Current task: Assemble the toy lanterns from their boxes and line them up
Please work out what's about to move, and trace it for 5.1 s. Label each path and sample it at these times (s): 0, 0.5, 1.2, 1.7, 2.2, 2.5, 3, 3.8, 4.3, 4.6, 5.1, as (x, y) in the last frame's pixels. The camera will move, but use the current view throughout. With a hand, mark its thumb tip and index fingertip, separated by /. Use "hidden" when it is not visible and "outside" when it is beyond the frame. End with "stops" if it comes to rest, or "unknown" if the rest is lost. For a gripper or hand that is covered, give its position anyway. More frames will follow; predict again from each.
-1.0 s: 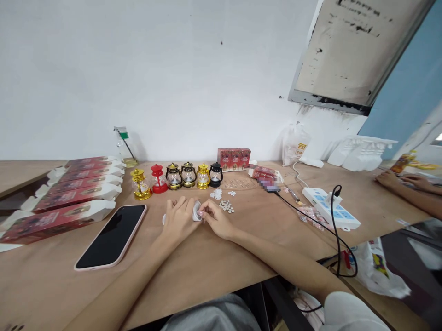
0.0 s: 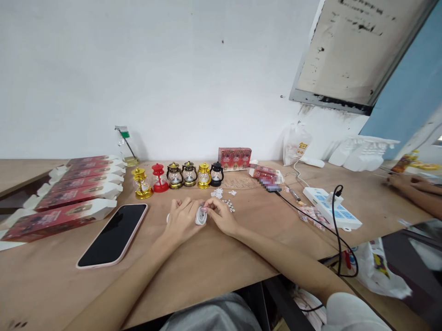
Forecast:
right hand: (203, 208)/(204, 211) (204, 207)/(205, 211) (202, 208)/(204, 209) (205, 205)/(207, 207) (204, 206)/(209, 203) (221, 188)/(224, 189) (224, 188)/(221, 196) (219, 193)/(217, 199) (204, 214)/(205, 211) (202, 217)/(205, 214) (201, 215)/(206, 216)

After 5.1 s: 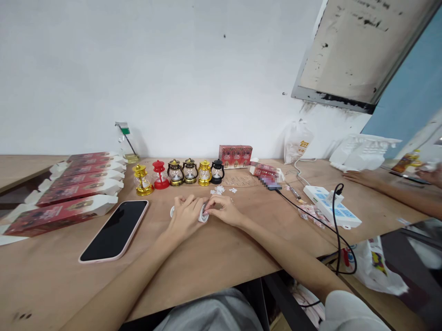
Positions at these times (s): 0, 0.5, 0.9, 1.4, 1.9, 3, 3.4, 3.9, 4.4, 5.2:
white toy lantern: (201, 213) (201, 213) (201, 213) (200, 210) (199, 209) (170, 213) (169, 213) (166, 214) (167, 212) (177, 198)
left hand: (205, 211)/(207, 204) (204, 211)/(206, 205) (205, 211)/(207, 205) (205, 210)/(205, 203) (201, 209)/(202, 201) (200, 210)/(202, 204) (200, 210)/(201, 205) (197, 210)/(198, 207) (192, 206)/(197, 206) (198, 203)/(203, 204)

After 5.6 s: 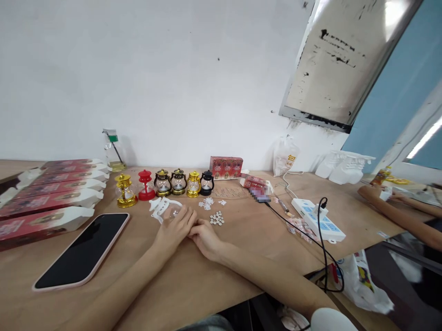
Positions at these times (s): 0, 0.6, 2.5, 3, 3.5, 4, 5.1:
white toy lantern: (164, 210) (164, 212) (157, 210) (161, 211) (188, 223) (176, 208) (141, 193)
left hand: (185, 217)/(193, 216) (185, 221)/(194, 219) (175, 218)/(193, 208) (178, 218)/(193, 208) (198, 226)/(194, 209) (161, 196)/(172, 206) (153, 201)/(133, 188)
right hand: (188, 233)/(189, 227) (181, 241)/(182, 217) (224, 193)/(226, 193) (229, 194)/(226, 196) (220, 194)/(217, 199) (190, 224)/(196, 197) (204, 197)/(206, 185)

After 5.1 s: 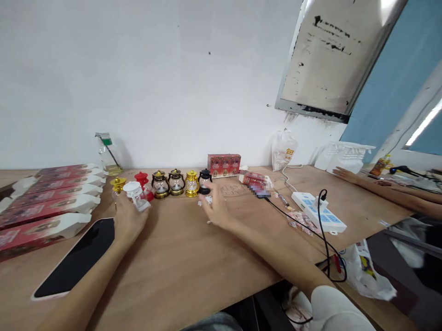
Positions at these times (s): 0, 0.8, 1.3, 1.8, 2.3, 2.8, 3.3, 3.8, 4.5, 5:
red lantern box: (213, 165) (213, 165) (215, 166) (208, 168) (209, 168) (209, 167) (177, 199) (159, 205) (158, 207) (164, 208)
black toy lantern: hidden hidden hidden hidden hidden hidden hidden (173, 218) (182, 216) (197, 217)
left hand: (150, 203)/(128, 191) (145, 205)/(106, 196) (182, 221)/(184, 213) (182, 222)/(181, 216) (182, 222)/(180, 212) (180, 218)/(184, 195) (180, 206)/(182, 200) (167, 200)/(173, 201) (172, 203)/(173, 201) (182, 210)/(182, 206)
right hand: (201, 196)/(203, 183) (222, 167)/(214, 153) (219, 173)/(218, 164) (214, 176)/(211, 166) (213, 178)/(211, 170) (216, 168)/(218, 164) (200, 201)/(203, 201) (195, 217)/(184, 217) (189, 224)/(187, 218) (189, 223)/(192, 206)

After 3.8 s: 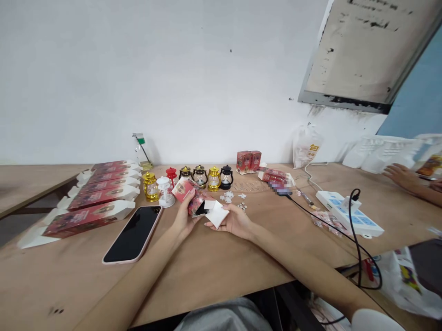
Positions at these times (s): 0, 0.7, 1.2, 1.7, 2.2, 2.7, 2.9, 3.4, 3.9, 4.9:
red lantern box: (191, 196) (191, 198) (196, 199) (201, 197) (171, 185) (211, 203) (211, 203) (209, 200) (211, 205) (194, 211)
black toy lantern: (201, 209) (209, 207) (222, 209) (227, 208) (218, 194) (261, 193) (259, 195) (263, 193) stops
left hand: (196, 193)/(200, 194) (200, 195)/(200, 193) (209, 201)/(208, 198) (216, 206)/(212, 198) (188, 184)/(182, 179) (202, 202)/(193, 187) (202, 207)/(201, 189) (194, 207)/(199, 189) (210, 213)/(206, 191) (208, 214)/(211, 199)
right hand: (221, 209)/(211, 208) (215, 215)/(213, 209) (215, 214)/(217, 199) (215, 211)/(215, 202) (232, 191)/(232, 193) (262, 180)/(266, 176) (257, 184)/(262, 177) (222, 211)/(229, 195) (220, 213)/(229, 198) (221, 212)/(226, 200)

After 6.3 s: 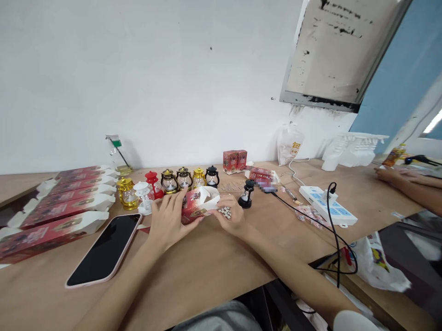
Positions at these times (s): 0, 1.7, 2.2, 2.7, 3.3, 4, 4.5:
red lantern box: (190, 206) (161, 206) hidden hidden (21, 263) stops
black toy lantern: (247, 194) (247, 194) (247, 194) (243, 192) (235, 187) (197, 206) (192, 211)
left hand: (200, 215)/(190, 188) (163, 209)/(167, 204) unknown
right hand: (212, 212)/(218, 208) (224, 203)/(226, 198) (225, 200)/(226, 194) (235, 185)/(246, 174) (231, 187)/(237, 176) (214, 205)/(211, 206) (217, 199)/(216, 204)

